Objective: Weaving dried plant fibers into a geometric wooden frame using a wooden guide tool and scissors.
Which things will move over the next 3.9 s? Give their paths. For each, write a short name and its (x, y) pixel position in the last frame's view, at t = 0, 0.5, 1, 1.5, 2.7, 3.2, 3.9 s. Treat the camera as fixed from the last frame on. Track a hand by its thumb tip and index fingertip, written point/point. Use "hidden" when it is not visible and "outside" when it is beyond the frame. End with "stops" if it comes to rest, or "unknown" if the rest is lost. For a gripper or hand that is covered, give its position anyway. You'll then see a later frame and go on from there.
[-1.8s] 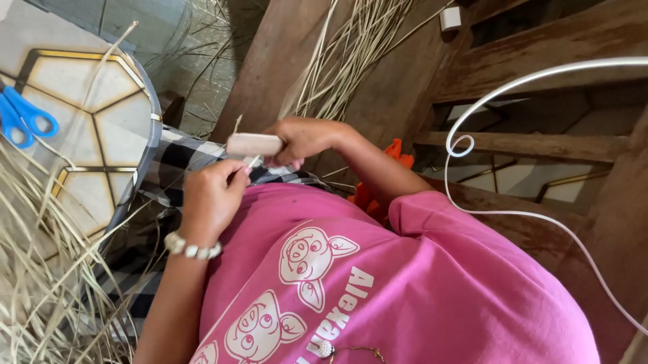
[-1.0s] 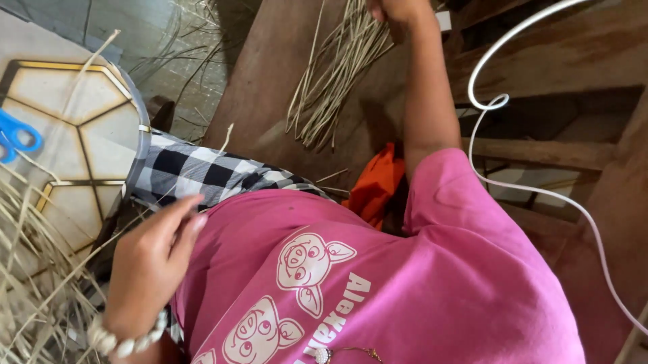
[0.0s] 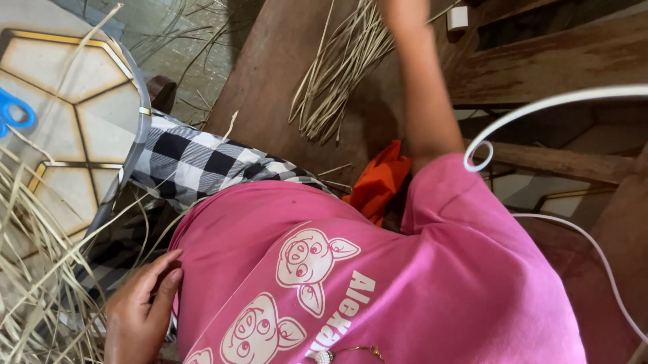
flat wooden guide tool: hidden (290, 108) (290, 119) (297, 101) (257, 134) (197, 221) (177, 232)
left hand: (176, 275)/(180, 253) (176, 280)/(179, 258) (176, 280)/(179, 259) (175, 282)/(179, 259) (173, 271)/(171, 251) (178, 242)/(175, 235) (143, 271)/(131, 269)

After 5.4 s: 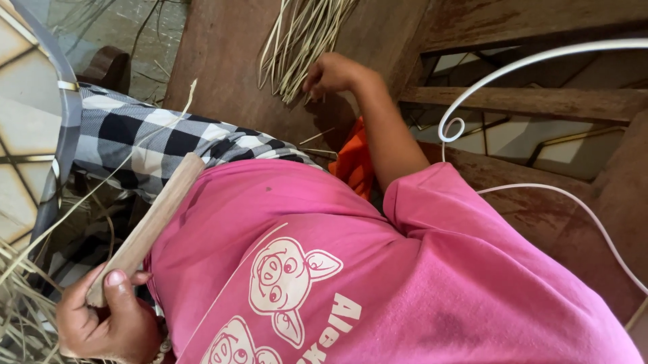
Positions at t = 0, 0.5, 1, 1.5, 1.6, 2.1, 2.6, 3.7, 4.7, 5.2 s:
small bundle of dried fibers: (306, 40) (294, 24) (290, 35) (290, 36) (290, 36) (290, 36) (290, 36) (290, 36) (289, 32) (287, 30)
right hand: (313, 95)/(302, 88) (285, 60)/(271, 49) (314, 64)/(302, 62) (291, 88)/(288, 86) (291, 93)/(284, 89) (304, 98)/(296, 92) (334, 68)/(320, 63) (316, 94)/(294, 90) (293, 85)/(277, 83) (288, 85)/(276, 85)

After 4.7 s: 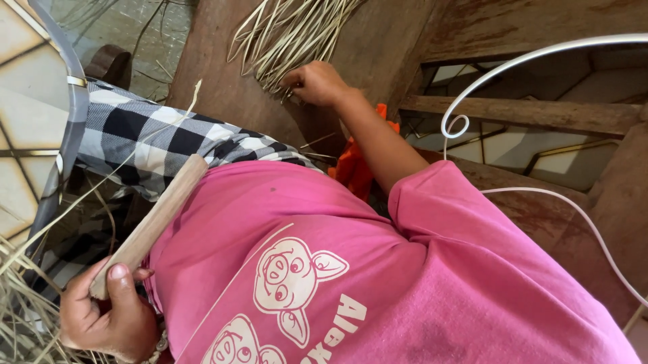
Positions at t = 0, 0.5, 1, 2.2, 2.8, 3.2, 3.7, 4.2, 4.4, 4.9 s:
small bundle of dried fibers: (296, 36) (294, 35) (297, 32) (297, 28) (298, 29) (299, 29) (302, 28) (304, 28) stops
right hand: (297, 88)/(282, 86) (293, 89)/(280, 88) (286, 86)/(273, 78) (292, 80)/(273, 69) (292, 91)/(281, 82) (293, 82)/(303, 85) (296, 83)/(286, 71) (295, 90)/(291, 81) stops

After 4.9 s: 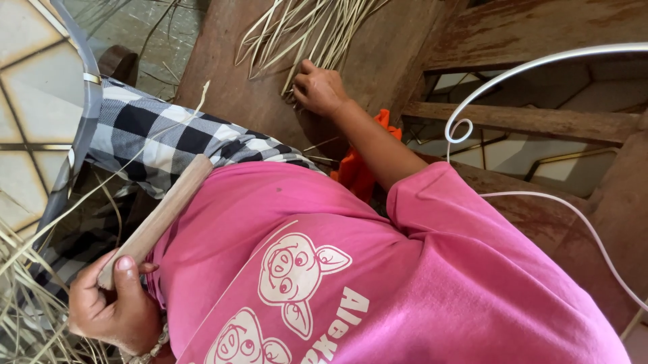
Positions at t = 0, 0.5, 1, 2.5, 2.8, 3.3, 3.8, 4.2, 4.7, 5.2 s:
flat wooden guide tool: (155, 221) (154, 220) (153, 222) (153, 219) (153, 220) (151, 230) (139, 298) (139, 218) (165, 212) (169, 205)
small bundle of dried fibers: (314, 30) (316, 29) (322, 22) (330, 21) (328, 21) outside stops
left hand: (121, 256)/(113, 256) (118, 258)/(110, 257) (117, 260)/(110, 258) (117, 257)/(112, 256) (118, 257)/(111, 256) (118, 269)/(113, 264) (109, 344)/(98, 337) outside outside outside
right hand: (293, 87)/(299, 87) (303, 88)/(289, 70) (289, 76)/(276, 55) (274, 79)/(255, 59) (279, 66)/(265, 59) (251, 69)/(237, 52) (175, 284)/(136, 270) (124, 228)/(111, 232) (159, 220)/(147, 217) (166, 215)/(155, 212)

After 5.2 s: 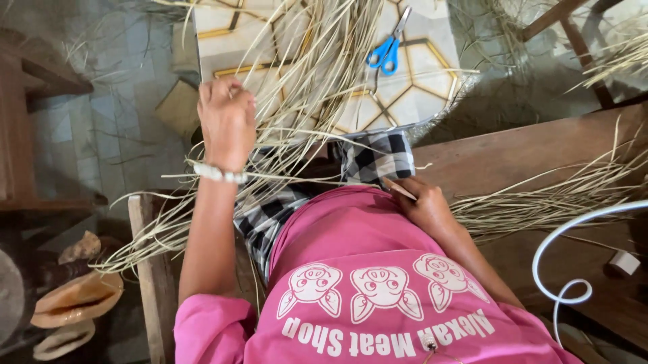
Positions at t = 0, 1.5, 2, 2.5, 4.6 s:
flat wooden guide tool: (401, 189) (317, 162) (397, 86) (408, 114) (486, 64)
single dried fiber strip: hidden hidden (279, 132) (326, 102) (394, 136)
right hand: (393, 192)/(389, 185) (330, 158)/(309, 162) (390, 85)/(382, 69) (391, 72)/(386, 65) (472, 61)/(474, 69)

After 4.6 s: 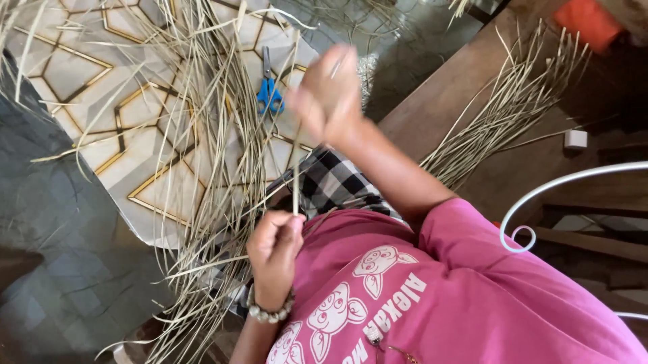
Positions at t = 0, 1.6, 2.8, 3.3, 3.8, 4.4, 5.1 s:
flat wooden guide tool: (332, 73) (299, 211) (324, 46) (265, 219) (285, 153) (435, 47) (301, 207)
single dried fiber strip: (296, 172) (295, 112) (283, 170) (250, 213) (239, 158) (325, 131) (386, 133)
left hand: (295, 222)/(302, 228) (258, 209)/(261, 212) (255, 272)/(257, 265) (240, 226)/(236, 214) (266, 212)/(247, 200) (220, 234)/(227, 229) (280, 194)/(279, 198)
right hand: (319, 78)/(326, 81) (269, 217)/(261, 197) (304, 59)/(322, 50) (267, 204)/(261, 203) (264, 177)/(265, 179) (418, 35)/(419, 34) (292, 206)/(271, 182)

